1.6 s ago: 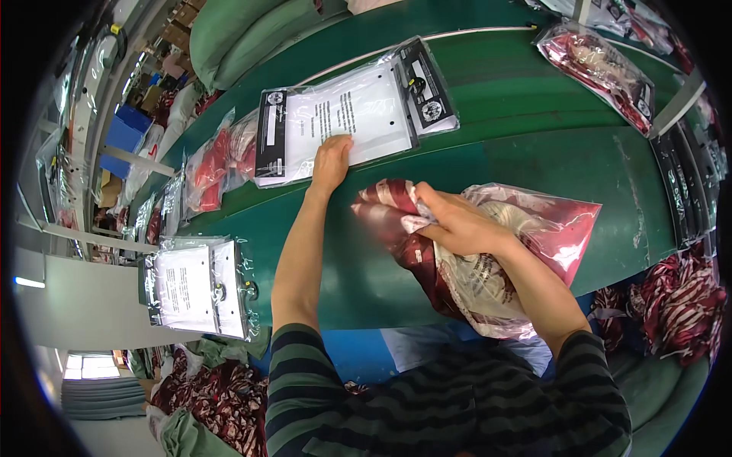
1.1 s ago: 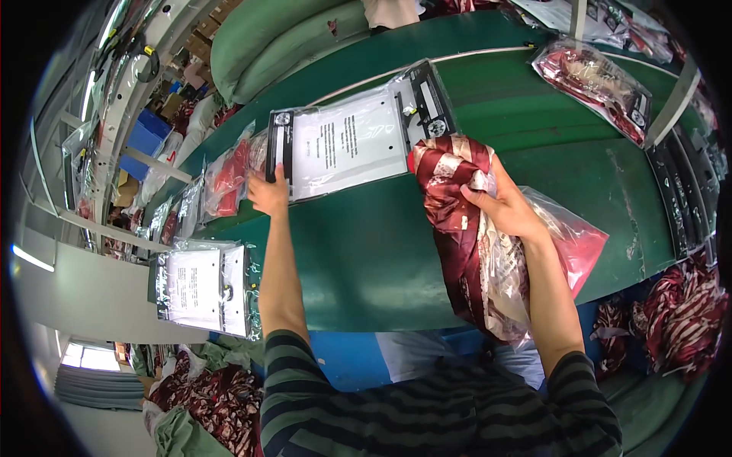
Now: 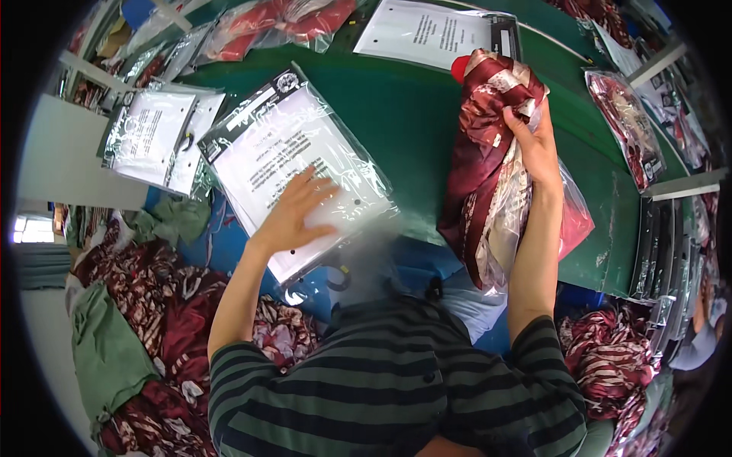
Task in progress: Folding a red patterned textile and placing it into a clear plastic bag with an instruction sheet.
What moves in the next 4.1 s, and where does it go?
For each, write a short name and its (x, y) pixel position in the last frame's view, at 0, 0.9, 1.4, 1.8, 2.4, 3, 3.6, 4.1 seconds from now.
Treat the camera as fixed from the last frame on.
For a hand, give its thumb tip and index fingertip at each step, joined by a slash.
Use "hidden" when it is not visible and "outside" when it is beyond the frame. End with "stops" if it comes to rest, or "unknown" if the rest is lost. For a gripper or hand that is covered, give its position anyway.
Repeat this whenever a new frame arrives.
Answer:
red patterned textile bundled with a clear accessory pouch: (503, 177) (488, 207) (400, 162) (399, 159) (403, 163) (372, 149) (372, 153) (403, 153)
clear hanger bag with instruction sheet: (297, 171) (318, 134) (290, 116) (277, 115) (282, 106) (286, 108) (298, 97) (349, 138)
left hand: (332, 223)/(337, 188) (369, 99)/(371, 106) (392, 138)/(398, 130) (323, 170)/(302, 138) (359, 120)/(358, 102) (304, 181)/(267, 170) (339, 178)/(322, 158) (390, 241)/(390, 218)
right hand: (507, 114)/(514, 85) (427, 159)/(418, 142) (319, 117)/(316, 106) (310, 109)/(310, 96) (317, 107)/(324, 91) (293, 105)/(294, 90) (286, 103)/(287, 87) (327, 108)/(318, 90)

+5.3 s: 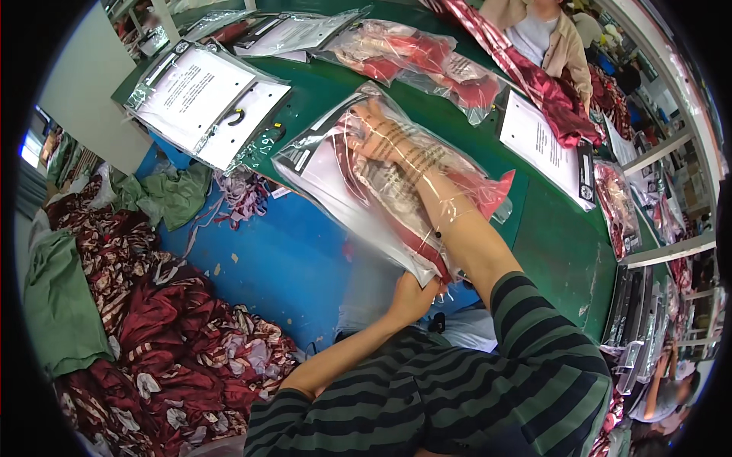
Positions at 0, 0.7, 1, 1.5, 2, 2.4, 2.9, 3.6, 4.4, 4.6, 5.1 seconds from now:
red patterned textile bundled with a clear accessory pouch: (412, 183) (423, 192) (425, 193) (426, 186) (453, 183) (436, 183) (456, 194) (465, 194) (412, 204) (418, 211) (408, 208)
clear hanger bag with instruction sheet: (383, 183) (401, 184) (405, 183) (408, 177) (433, 171) (421, 170) (435, 182) (441, 182) (406, 200) (411, 209) (404, 207)
left hand: (435, 284)/(437, 284) (431, 277)/(427, 263) (430, 276)/(428, 264) (442, 279)/(440, 271) (448, 281)/(443, 272) (440, 273)/(430, 264) (455, 283)/(444, 271) (459, 285)/(456, 269) (383, 293)/(381, 280) (378, 291)/(368, 277) (368, 289)/(378, 284)
right hand: (358, 136)/(357, 108) (407, 123)/(411, 107) (408, 128)/(414, 117) (402, 123)/(406, 111) (434, 114)/(449, 109) (430, 114)/(440, 112) (389, 152)/(398, 129) (405, 148)/(423, 128) (491, 222)/(498, 214) (506, 224)/(496, 217) (497, 217)/(491, 216)

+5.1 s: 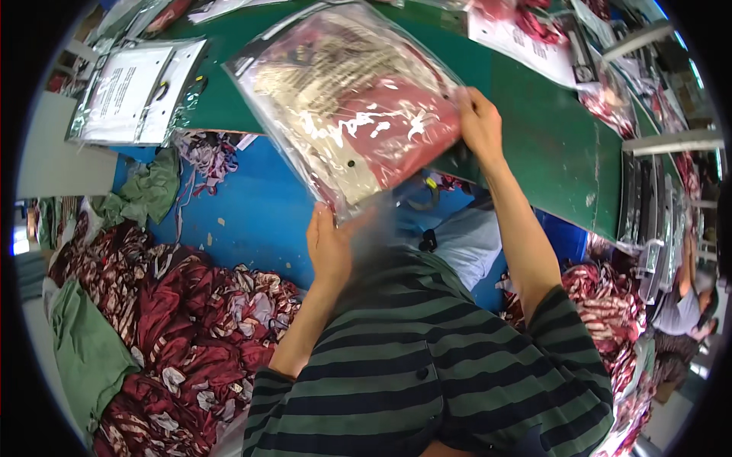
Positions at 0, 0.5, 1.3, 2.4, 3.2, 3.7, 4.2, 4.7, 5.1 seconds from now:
red patterned textile bundled with a clear accessory pouch: (349, 109) (320, 81) (340, 90) (337, 95) (333, 111) (332, 118) stops
clear hanger bag with instruction sheet: (343, 109) (316, 86) (334, 97) (329, 102) (334, 122) (334, 126) stops
left hand: (325, 209)/(338, 201) (336, 211)/(354, 206) (408, 130)/(422, 82) (392, 131)/(403, 111) (395, 142)/(406, 131) (398, 144)/(405, 135) (401, 143)/(406, 132) (401, 143)/(406, 133) (384, 150)/(390, 129)
right hand: (462, 99)/(456, 99) (435, 51)/(427, 59) (468, 112)/(465, 87) (437, 131)/(433, 124) (428, 122)/(425, 118) (428, 124)/(426, 122) (438, 131)/(437, 127) (434, 132)/(435, 127) (431, 132)/(431, 123)

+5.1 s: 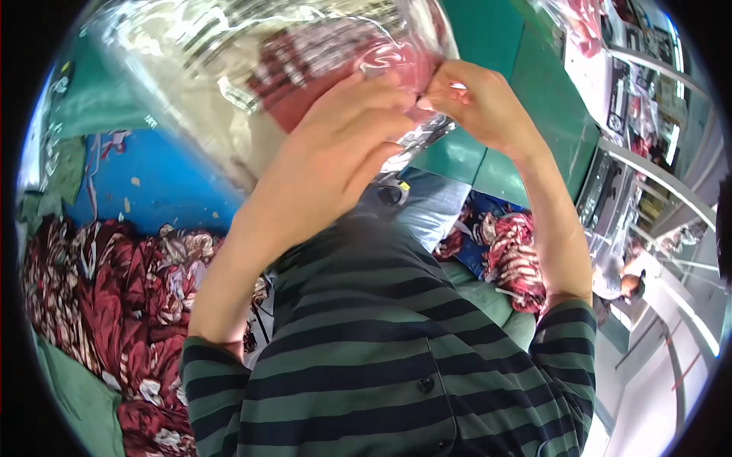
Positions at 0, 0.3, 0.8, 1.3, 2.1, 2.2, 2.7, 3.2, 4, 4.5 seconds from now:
red patterned textile bundled with a clear accessory pouch: (292, 80) (309, 86) (311, 69) (314, 73) (329, 38) (352, 38) (508, 137) (504, 129) stops
clear hanger bag with instruction sheet: (286, 86) (309, 88) (316, 69) (319, 75) (314, 33) (334, 31) (484, 129) (483, 120) stops
left hand: (384, 154)/(398, 124) (253, 180)/(220, 162) (301, 171)/(301, 157) (316, 172)/(319, 170) (335, 179)/(338, 160) (370, 184)/(373, 167) (475, 90)/(487, 67) unknown
right hand: (433, 109)/(435, 96) (410, 144)/(400, 116) (351, 187)/(343, 179) (349, 160)/(348, 157) (350, 157)/(359, 133) (383, 148)/(395, 131) (552, 161)/(555, 161) outside outside (555, 42)/(536, 32)

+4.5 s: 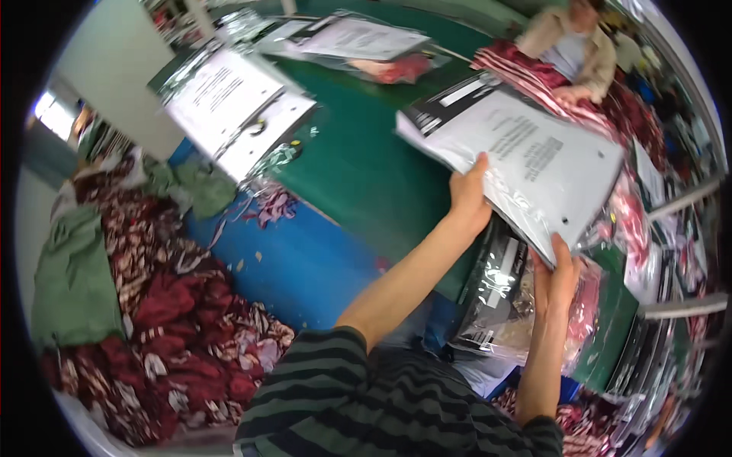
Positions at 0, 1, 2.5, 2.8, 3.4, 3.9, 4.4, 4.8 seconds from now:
clear hanger bag with instruction sheet: (520, 160) (229, 109) (238, 104) stops
clear pouch of red and cream accessories: (590, 184) (590, 184) (593, 203) (555, 173) (569, 181) (652, 375) (581, 429) hidden
clear pouch of red and cream accessories: (629, 221) (629, 221) (643, 241) (635, 230) (666, 239) (664, 376) (573, 453) hidden
left hand: (478, 153)/(485, 154) (198, 122)/(181, 140) (553, 166)/(550, 172) (521, 135)/(513, 148) (555, 155)/(554, 158) (648, 384)/(648, 382) outside (610, 433)/(627, 416)
right hand: (556, 231)/(552, 228) (598, 231)/(594, 233) (636, 275)/(648, 257) (633, 252)/(646, 239) (676, 250)/(675, 247) (629, 399)/(637, 390) (559, 432)/(566, 427) unknown

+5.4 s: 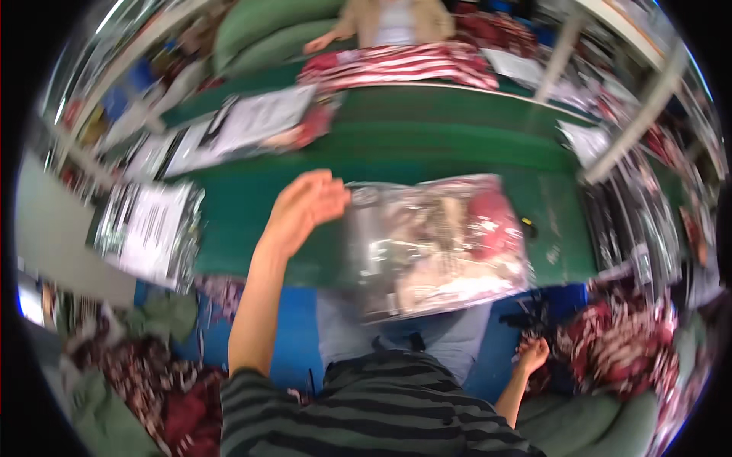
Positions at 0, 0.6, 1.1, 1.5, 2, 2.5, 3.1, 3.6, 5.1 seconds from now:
red patterned textile bundled with a clear accessory pouch: (448, 242) (448, 242) (448, 242) (448, 242) (448, 242) (448, 242) (448, 242) (445, 240) (547, 131)
clear hanger bag with instruction sheet: (435, 246) (435, 246) (435, 246) (435, 246) (435, 246) (435, 246) (435, 246) (430, 241) (540, 132)
clear hanger bag with instruction sheet: (261, 118) (263, 118) (175, 145) (160, 186) (185, 187) (160, 229) (162, 234) (162, 234) hidden
clear pouch of red and cream accessories: (303, 128) (315, 133) (223, 190) (216, 212) (238, 188) (248, 133) (157, 209) (157, 209) hidden
left hand: (320, 186)/(328, 177) (242, 130)/(246, 137) (142, 174)/(144, 169) (134, 223)/(135, 222) (145, 217)/(147, 217) (127, 263)/(130, 261) (120, 269)/(121, 267) (334, 230)/(344, 233) (509, 126)/(502, 124)
right hand: (539, 340)/(542, 336) (557, 196)/(557, 190) (275, 140)/(291, 154) (208, 189)/(217, 203) (255, 156)/(255, 163) (257, 91)/(253, 94) (197, 236)/(203, 231) (518, 241)/(526, 255) (581, 369)/(585, 375)

